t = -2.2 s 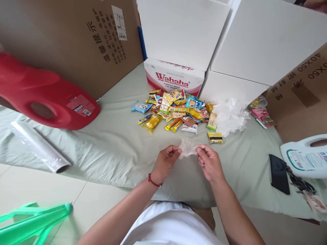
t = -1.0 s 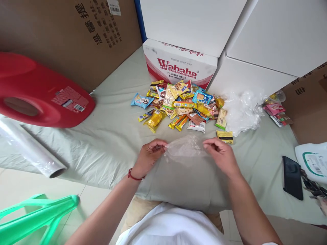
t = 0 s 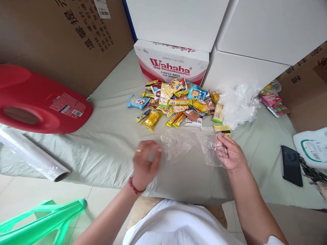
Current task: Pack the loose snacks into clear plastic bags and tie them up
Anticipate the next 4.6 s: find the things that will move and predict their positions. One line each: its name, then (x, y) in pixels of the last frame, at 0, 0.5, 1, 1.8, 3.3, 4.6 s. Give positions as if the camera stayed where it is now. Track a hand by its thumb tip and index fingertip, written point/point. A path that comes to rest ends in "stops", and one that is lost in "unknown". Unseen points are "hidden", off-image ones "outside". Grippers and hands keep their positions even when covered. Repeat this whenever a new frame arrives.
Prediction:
clear plastic film sheet: (197, 144) (202, 146) (194, 143) (189, 166) (197, 169) hidden
left hand: (159, 147)/(159, 145) (177, 150)/(180, 151) (177, 147)/(180, 146) (186, 157)/(180, 162) (192, 162)/(192, 164) (171, 169)/(175, 172)
right hand: (217, 136)/(220, 138) (231, 138)/(232, 140) (199, 159)/(195, 157) (203, 162)/(203, 163) (204, 163)/(199, 161) unknown

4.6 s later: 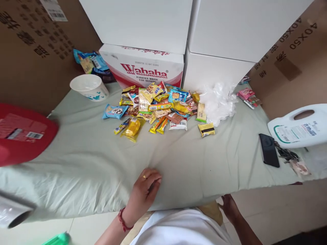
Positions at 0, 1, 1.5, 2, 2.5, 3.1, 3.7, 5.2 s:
clear plastic film sheet: hidden (230, 113) (185, 162) (181, 168) (182, 170) (172, 159) (184, 168) (180, 161)
left hand: (159, 179)/(163, 181) (157, 178)/(161, 179) (183, 171)/(178, 172) (174, 179)/(170, 180) (172, 174)/(175, 172) (149, 160)/(146, 161) (168, 158)/(172, 161) (146, 170)/(143, 168)

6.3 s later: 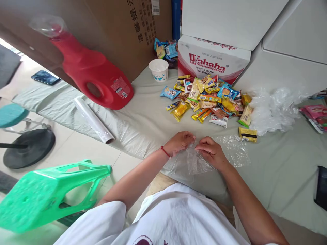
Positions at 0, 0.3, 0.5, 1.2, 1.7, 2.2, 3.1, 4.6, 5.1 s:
clear plastic film sheet: (217, 154) (223, 155) (233, 164) (253, 186) (210, 156) (204, 159) (204, 144) (219, 160) (231, 165)
left hand: (200, 140)/(196, 139) (194, 137)/(190, 139) (202, 141)/(197, 139) (241, 175)/(236, 171) (196, 137)/(191, 140) (183, 150)/(183, 148) (172, 133)/(165, 128) (194, 157)/(200, 143) (192, 153)/(195, 148)
right hand: (197, 149)/(192, 150) (217, 160)/(212, 158) (230, 174)/(226, 171) (261, 180)/(253, 179) (246, 177)/(238, 175) (221, 142)/(218, 146) (232, 149)/(229, 153) (249, 159)/(245, 160) (205, 165)/(202, 158)

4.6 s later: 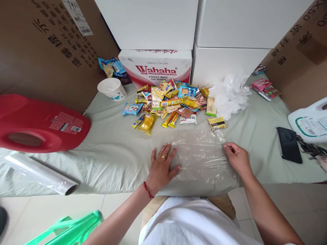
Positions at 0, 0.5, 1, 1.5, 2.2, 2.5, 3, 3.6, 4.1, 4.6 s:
clear plastic film sheet: (202, 157) (210, 159) (204, 154) (185, 156) (185, 153) (186, 156) (190, 155) (182, 157) stops
green-edged cracker packet: (211, 106) (211, 106) (211, 106) (211, 106) (211, 106) (211, 106) (211, 106) (211, 106) (221, 110) (180, 150)
left hand: (177, 165)/(177, 148) (170, 164)/(173, 156) (193, 141)/(188, 136) (144, 149)/(139, 146) (151, 160)/(158, 160) (159, 161)/(157, 167) (162, 159)/(166, 153) (167, 147)/(167, 136) stops
right hand: (224, 145)/(223, 147) (185, 170)/(181, 164) (181, 186)/(173, 181) (181, 187)/(176, 187) (194, 181)/(189, 181) (194, 155)/(189, 156) (165, 175)/(161, 161) (205, 121)/(204, 121) (224, 114)/(226, 110) (181, 159)/(175, 151)

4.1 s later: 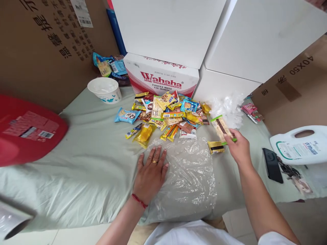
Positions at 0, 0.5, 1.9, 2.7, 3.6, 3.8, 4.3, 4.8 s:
clear plastic film sheet: (183, 177) (183, 177) (183, 177) (183, 177) (183, 177) (183, 177) (180, 163) (183, 159)
green-edged cracker packet: (223, 129) (180, 169) stops
left hand: (166, 164)/(167, 151) (165, 163)/(167, 151) (157, 165)/(160, 152) (159, 165)/(161, 152) (152, 167)/(154, 152) (154, 200)/(160, 189) (154, 182)/(155, 183) (160, 165)/(167, 161)
right hand: (226, 134)/(227, 130) (182, 179)/(175, 169) (151, 106)/(153, 110) (178, 176)/(172, 161) (191, 186)/(187, 170) (204, 213)/(200, 194) (208, 177)/(205, 179) (193, 144)/(190, 141)

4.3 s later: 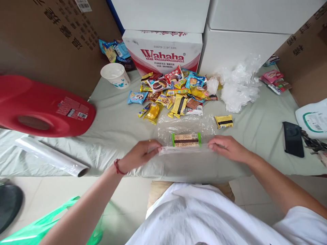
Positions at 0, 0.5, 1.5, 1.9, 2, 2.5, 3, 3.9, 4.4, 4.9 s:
green-edged cracker packet: (186, 140) (186, 140) (184, 139) (184, 140) (184, 141) (185, 138) (186, 138) (180, 138) (185, 138) (186, 133)
left hand: (162, 148)/(164, 150) (163, 133)/(170, 130) (182, 146)/(184, 149) (158, 130)/(155, 124) (168, 134)/(163, 132) (186, 143)/(188, 138) (185, 149)/(188, 137) (175, 134)/(170, 126) (182, 139)/(180, 134) (178, 142)/(175, 139)
right hand: (210, 145)/(209, 149) (198, 118)/(195, 117) (193, 146)/(181, 143) (194, 149)/(180, 147) (194, 150)/(181, 148) (193, 149)/(188, 150) (206, 134)/(206, 134) (185, 136)/(185, 139) (191, 138)/(187, 138) (194, 135)/(190, 132)

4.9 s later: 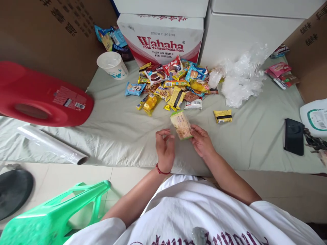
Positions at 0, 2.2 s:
clear plastic film sheet: (181, 126) (255, 57)
green-edged cracker packet: (181, 126) (255, 57)
white paper cup: (112, 65) (139, 76)
left hand: (173, 135)/(171, 131) (136, 96)/(139, 98)

